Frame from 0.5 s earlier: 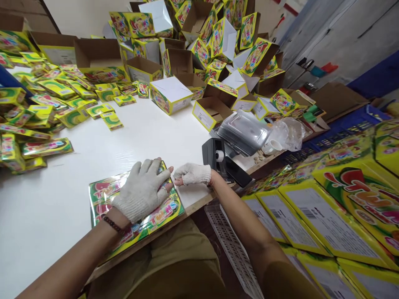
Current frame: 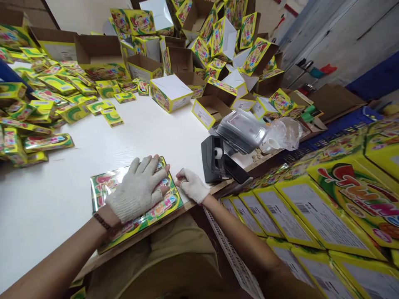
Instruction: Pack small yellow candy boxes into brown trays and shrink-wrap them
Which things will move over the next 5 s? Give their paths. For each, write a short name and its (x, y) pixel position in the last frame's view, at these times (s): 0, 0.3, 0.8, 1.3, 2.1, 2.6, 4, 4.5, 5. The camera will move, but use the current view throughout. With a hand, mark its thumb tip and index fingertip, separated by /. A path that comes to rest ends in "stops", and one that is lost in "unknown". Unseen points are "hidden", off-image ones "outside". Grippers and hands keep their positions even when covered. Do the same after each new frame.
filled yellow candy tray with clear cover: (136, 200) (133, 195) (150, 154) (152, 152) (153, 154) (152, 154) (159, 158) (160, 146) (161, 146)
left hand: (166, 185)/(169, 167) (126, 240)/(145, 223) (162, 176)/(163, 180) (161, 176)/(163, 179) (151, 188)/(156, 189) (157, 185)/(160, 180) (146, 185)/(150, 187) (161, 173)/(163, 176) (158, 177)/(162, 174)
right hand: (175, 182)/(176, 179) (169, 213)/(156, 205) (236, 165)/(231, 169) (232, 183)/(233, 191) (165, 179)/(172, 186) (162, 176)/(172, 182) (196, 182)/(187, 172) (226, 169)/(224, 174) (226, 184)/(228, 193)

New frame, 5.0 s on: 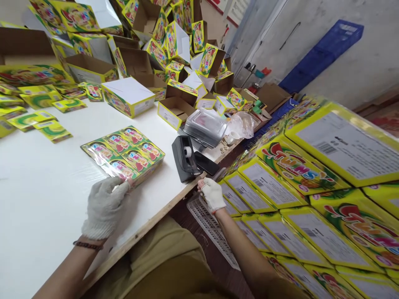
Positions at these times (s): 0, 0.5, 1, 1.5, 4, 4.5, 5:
left hand: (125, 192)/(130, 187) (120, 192)/(128, 190) (120, 192)/(132, 180) (133, 181)/(134, 179) unknown
right hand: (198, 180)/(201, 188) (145, 182)/(150, 188) (132, 179)/(143, 187) (137, 182)/(147, 188) unknown

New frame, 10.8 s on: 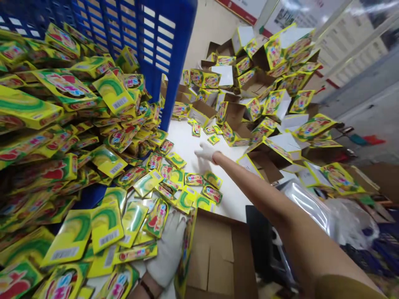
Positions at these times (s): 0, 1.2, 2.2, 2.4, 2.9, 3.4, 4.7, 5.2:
left hand: (178, 232)/(187, 218) outside unknown
right hand: (194, 152)/(197, 146) outside outside outside outside outside (200, 297)/(198, 293) outside

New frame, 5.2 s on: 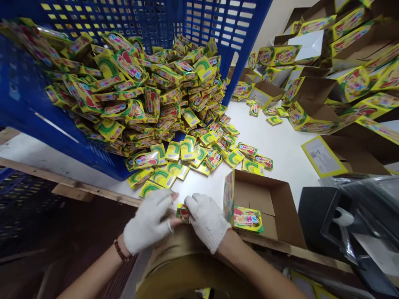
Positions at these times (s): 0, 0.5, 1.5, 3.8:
stack of small yellow candy boxes: (183, 213) (179, 215) (189, 202) (258, 194)
left hand: (175, 209)/(179, 196) (157, 200)/(165, 194) (162, 197)/(163, 190) (234, 197)/(226, 182)
right hand: (190, 209)/(186, 204) (183, 208)/(180, 204) (195, 208)/(189, 196) (250, 189)/(247, 191)

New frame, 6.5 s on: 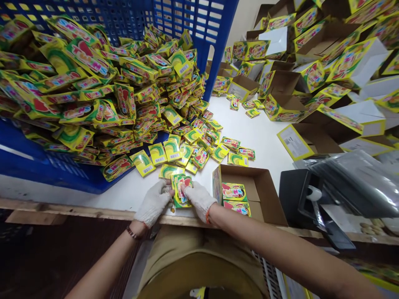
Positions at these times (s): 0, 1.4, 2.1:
stack of small yellow candy boxes: (181, 190) (174, 201) (248, 176)
left hand: (178, 189)/(175, 185) (159, 176)/(170, 174) (251, 214)/(239, 195)

